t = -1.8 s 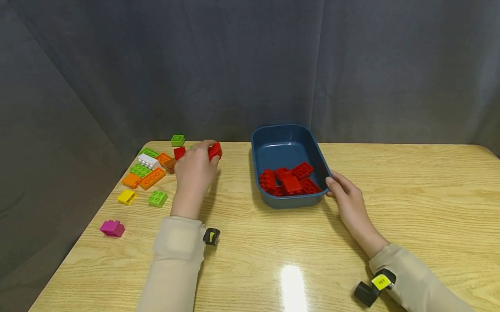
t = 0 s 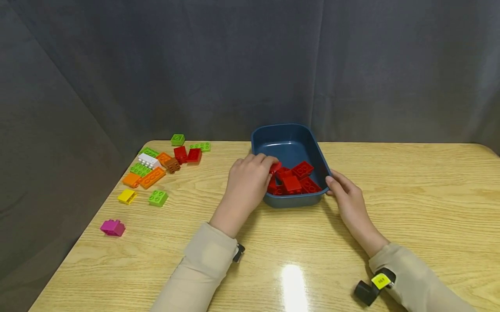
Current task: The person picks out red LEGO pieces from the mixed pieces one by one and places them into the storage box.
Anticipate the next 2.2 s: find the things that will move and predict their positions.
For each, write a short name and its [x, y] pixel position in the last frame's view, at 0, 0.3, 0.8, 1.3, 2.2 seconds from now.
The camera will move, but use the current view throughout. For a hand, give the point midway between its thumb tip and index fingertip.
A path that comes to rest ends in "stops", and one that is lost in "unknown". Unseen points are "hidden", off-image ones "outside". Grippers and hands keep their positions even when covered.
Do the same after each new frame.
left hand: [274, 167] [275, 168] [274, 166] [276, 159] [246, 143]

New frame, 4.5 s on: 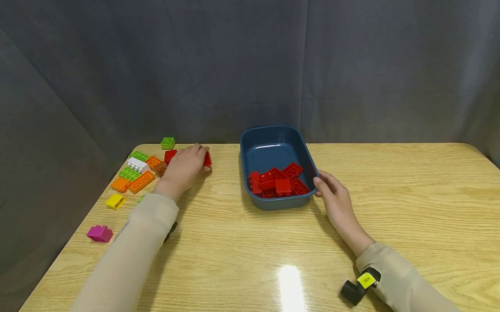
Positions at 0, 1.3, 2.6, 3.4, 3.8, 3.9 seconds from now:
red LEGO brick: [206, 159] [249, 159] [258, 171] stops
left hand: [212, 159] [254, 159] [257, 164] [218, 159] [198, 158] [194, 157]

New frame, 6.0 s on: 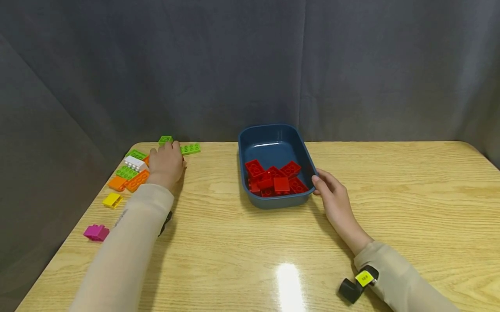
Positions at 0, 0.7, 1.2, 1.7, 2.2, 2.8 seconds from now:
red LEGO brick: hidden [209, 141] [226, 140] [255, 147] [281, 159] [284, 168]
left hand: [186, 155] [216, 142] [234, 139] [263, 148] [286, 160] [283, 160]

